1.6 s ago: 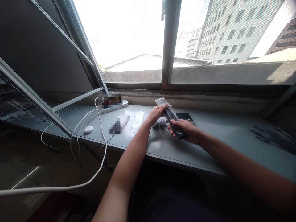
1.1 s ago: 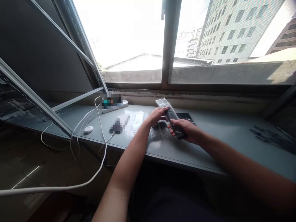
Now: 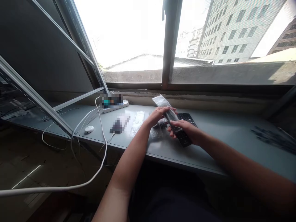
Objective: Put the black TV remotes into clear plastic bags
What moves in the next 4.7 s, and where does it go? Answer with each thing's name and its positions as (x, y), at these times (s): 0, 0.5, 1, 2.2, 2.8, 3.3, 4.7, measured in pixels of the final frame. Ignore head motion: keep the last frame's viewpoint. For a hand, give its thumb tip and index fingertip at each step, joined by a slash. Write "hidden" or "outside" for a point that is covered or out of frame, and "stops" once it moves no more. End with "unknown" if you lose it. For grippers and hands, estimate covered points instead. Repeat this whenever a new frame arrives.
black TV remote: (179, 129) (183, 124) (182, 125) (181, 127) (183, 123) (184, 123) (183, 126)
clear plastic bag: (166, 110) (156, 109) (158, 107) (157, 109) (160, 104) (160, 103) (157, 108)
left hand: (171, 106)/(175, 110) (152, 101)/(156, 100) (158, 100)/(162, 98) (143, 101)/(146, 97) (151, 101)/(153, 99) (160, 106)/(162, 101) (158, 103)/(162, 97)
right hand: (169, 123)/(169, 125) (174, 116)/(171, 114) (174, 116)/(170, 114) (173, 116)/(167, 116) (176, 114)/(171, 113) (176, 113)/(172, 113) (176, 113)/(169, 116)

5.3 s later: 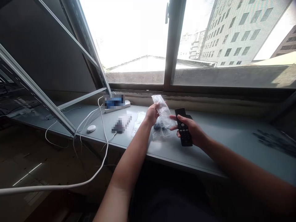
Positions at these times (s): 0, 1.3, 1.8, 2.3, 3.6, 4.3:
black TV remote: (184, 127) (185, 128) (183, 130) (183, 128) (182, 118) (178, 117)
left hand: (158, 101)/(163, 101) (157, 103)/(157, 96) (156, 102)/(158, 95) (161, 106)/(160, 104) (163, 103)/(165, 103) (164, 114)/(165, 114)
right hand: (177, 116)/(169, 118) (179, 113)/(172, 117) (176, 116)/(167, 122) (177, 116)/(169, 118) (184, 112)/(175, 115) (181, 114)/(176, 116)

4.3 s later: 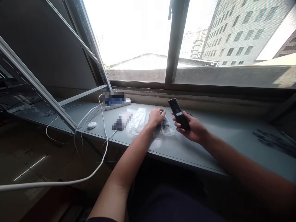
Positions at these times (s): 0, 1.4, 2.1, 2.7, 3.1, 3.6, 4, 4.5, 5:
black TV remote: (179, 115) (178, 119) (180, 116) (181, 120) (178, 121) (177, 121) (177, 119) (176, 115) (178, 119)
left hand: (165, 112)/(165, 113) (166, 115)/(164, 108) (166, 114)/(164, 108) (165, 113)/(164, 108) (165, 113)/(164, 109) (165, 112)/(163, 108) (165, 113)/(161, 105) stops
right hand: (182, 112)/(177, 114) (180, 113)/(175, 115) (181, 112)/(177, 114) (180, 115)/(174, 115) (177, 115)/(172, 116) (178, 116)/(174, 117) (176, 115)/(175, 114) (174, 120)/(175, 114) (175, 120)/(173, 117)

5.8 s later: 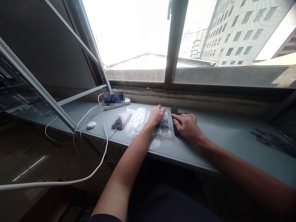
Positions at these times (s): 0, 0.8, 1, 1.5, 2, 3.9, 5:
black TV remote: (165, 125) (165, 125) (165, 125) (164, 124) (164, 124) (167, 113) (173, 121)
clear plastic bag: (165, 126) (165, 126) (165, 126) (164, 125) (164, 125) (167, 113) (175, 124)
left hand: (164, 108)/(162, 105) (164, 108)/(162, 106) (165, 110)/(162, 106) (165, 114)/(162, 107) (164, 114)/(166, 113) unknown
right hand: (175, 120)/(171, 115) (172, 122)/(171, 122) (172, 122)/(172, 121) (167, 132)/(165, 128) (169, 131)/(165, 129) (177, 115)/(177, 110) (170, 122)/(170, 124)

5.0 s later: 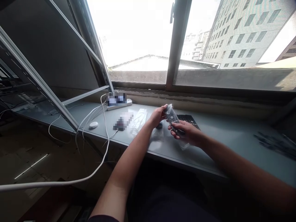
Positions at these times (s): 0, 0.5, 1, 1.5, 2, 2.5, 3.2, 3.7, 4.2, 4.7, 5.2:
clear plastic bag: (176, 125) (177, 126) (177, 125) (176, 124) (175, 122) (172, 116) (169, 113) stops
left hand: (169, 104)/(172, 109) (170, 104)/(173, 109) (172, 105)/(172, 113) (172, 107)/(170, 116) (172, 107)/(169, 116) (170, 104)/(169, 114) (166, 103)/(165, 113) (169, 104)/(168, 113) stops

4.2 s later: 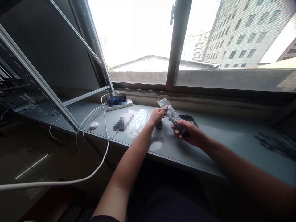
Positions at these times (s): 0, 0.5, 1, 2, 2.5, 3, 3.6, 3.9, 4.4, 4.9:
black TV remote: (177, 123) (177, 123) (177, 123) (178, 124) (180, 129) (181, 130) (182, 130) (182, 131) (185, 125) (184, 125)
clear plastic bag: (170, 113) (170, 113) (170, 113) (170, 113) (170, 114) (170, 113) (166, 109) (168, 110) (154, 103) (161, 105)
left hand: (169, 105)/(168, 114) (169, 105)/(168, 114) (169, 105)/(168, 114) (169, 107)/(169, 114) (170, 106)/(169, 115) (171, 107)/(170, 116) (170, 105)/(169, 113) (174, 110)/(171, 118) (155, 98)/(158, 103) (166, 103)/(166, 108)
right hand: (174, 122)/(173, 121) (174, 121)/(173, 122) (174, 121)/(174, 122) (173, 123)/(173, 123) (172, 123)/(173, 124) (172, 122)/(174, 124) (172, 122)/(174, 125) (172, 121)/(174, 125) (178, 116)/(178, 120) (176, 118)/(171, 116)

